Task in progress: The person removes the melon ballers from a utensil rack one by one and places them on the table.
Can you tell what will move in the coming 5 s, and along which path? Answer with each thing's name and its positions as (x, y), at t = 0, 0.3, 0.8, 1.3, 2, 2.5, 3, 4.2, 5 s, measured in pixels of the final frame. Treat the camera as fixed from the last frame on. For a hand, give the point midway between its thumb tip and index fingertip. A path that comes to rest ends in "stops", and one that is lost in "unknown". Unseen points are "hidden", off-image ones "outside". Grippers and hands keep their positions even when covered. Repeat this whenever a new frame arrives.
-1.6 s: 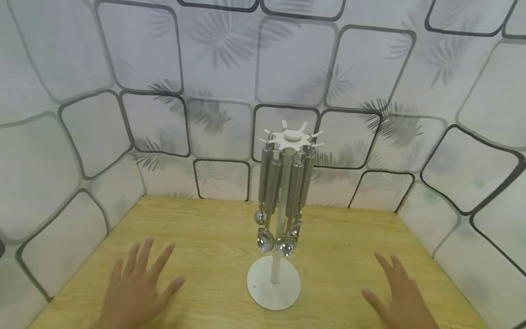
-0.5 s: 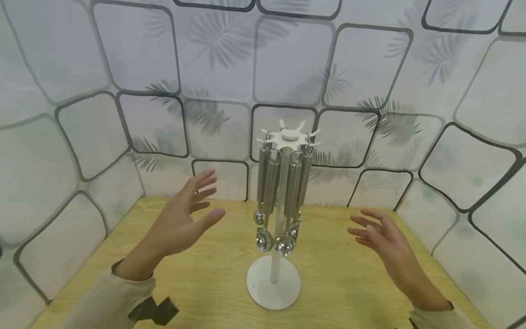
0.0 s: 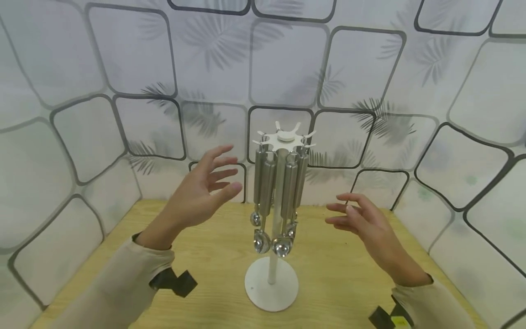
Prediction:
white rotating utensil rack: (277, 217) (277, 217) (277, 217) (278, 215) (278, 214) (276, 213) (270, 204) stops
large steel melon baller: (288, 205) (288, 205) (288, 205) (286, 200) (285, 193) (282, 188) (274, 181) (281, 188) (281, 188)
large steel melon baller: (266, 202) (266, 202) (266, 202) (270, 196) (265, 189) (263, 185) (256, 181) (263, 188) (263, 188)
small steel melon baller: (258, 186) (258, 186) (258, 186) (257, 185) hidden hidden hidden (252, 175) (252, 175)
left hand: (238, 165) (251, 150) (268, 140) (284, 148) (288, 144) (282, 138) (276, 137) (274, 122) (274, 127)
right hand: (340, 203) (329, 195) (307, 185) (292, 189) (288, 179) (282, 171) (278, 167) (291, 180) (296, 169)

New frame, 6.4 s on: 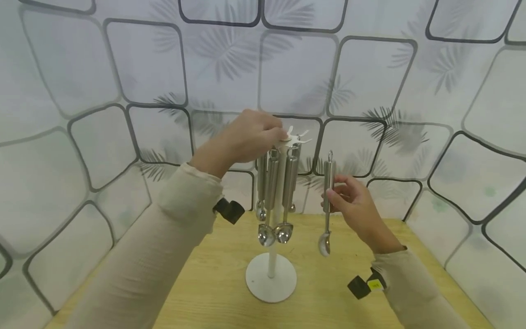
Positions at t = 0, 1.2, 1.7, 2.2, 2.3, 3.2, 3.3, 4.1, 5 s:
large steel melon baller: (328, 204) (355, 248) (350, 271) (346, 281) (345, 284) (342, 292) stops
right hand: (327, 188) (352, 227) (347, 248) (343, 260) (343, 263) (338, 275) (337, 275) (337, 274) (337, 246)

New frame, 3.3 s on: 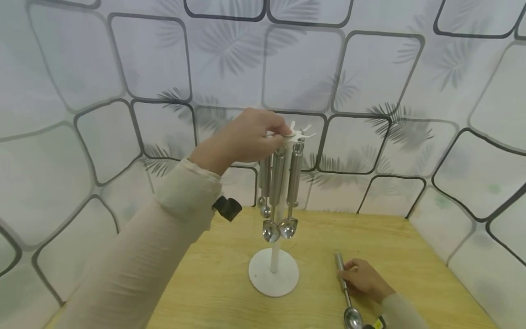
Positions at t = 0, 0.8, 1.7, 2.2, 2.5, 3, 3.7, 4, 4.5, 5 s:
large steel melon baller: (292, 191) (292, 191) (292, 191) (292, 191) (292, 191) (292, 191) (295, 198) (298, 198) (309, 203) (328, 225)
right hand: (340, 272) (341, 271) (342, 242) (335, 212) (321, 207) (307, 191) (293, 195) (297, 198) (307, 200) (325, 220)

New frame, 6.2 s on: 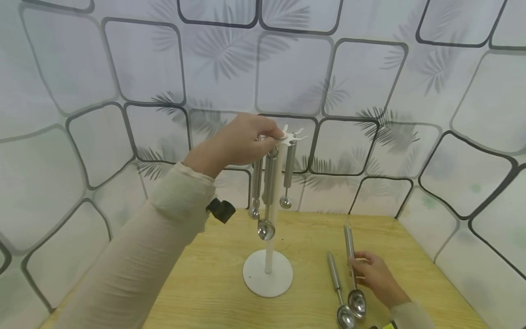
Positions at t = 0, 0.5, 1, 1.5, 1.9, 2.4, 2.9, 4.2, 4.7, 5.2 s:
large steel melon baller: (353, 270) (355, 284) (354, 288) stops
large steel melon baller: (269, 194) (269, 194) (269, 194) (269, 194) (269, 194) (269, 194) (269, 194) (275, 194) (279, 196) (284, 197)
right hand: (349, 258) (351, 275) (350, 279) (348, 279) (347, 280) (348, 279) (349, 253) (286, 189) (277, 190) (283, 191)

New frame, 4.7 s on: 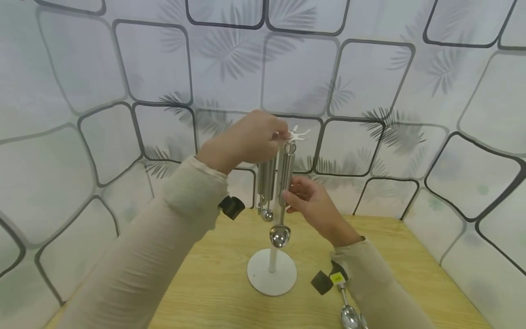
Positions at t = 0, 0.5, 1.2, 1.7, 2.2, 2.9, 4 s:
large steel melon baller: (284, 196) (290, 196) (322, 204) (347, 220) (369, 240) (372, 268) (369, 286)
right hand: (282, 189) (289, 189) (320, 197) (344, 212) (363, 229) (367, 256) (363, 275)

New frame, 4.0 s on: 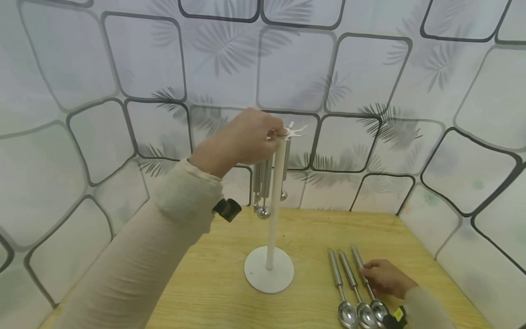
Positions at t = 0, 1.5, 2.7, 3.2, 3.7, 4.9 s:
large steel melon baller: (367, 284) (380, 302) stops
small steel melon baller: (265, 180) (265, 180) (277, 181) (281, 181) (281, 181) (295, 188)
right hand: (359, 272) (364, 259) (314, 195) (296, 181) (289, 177) (291, 187)

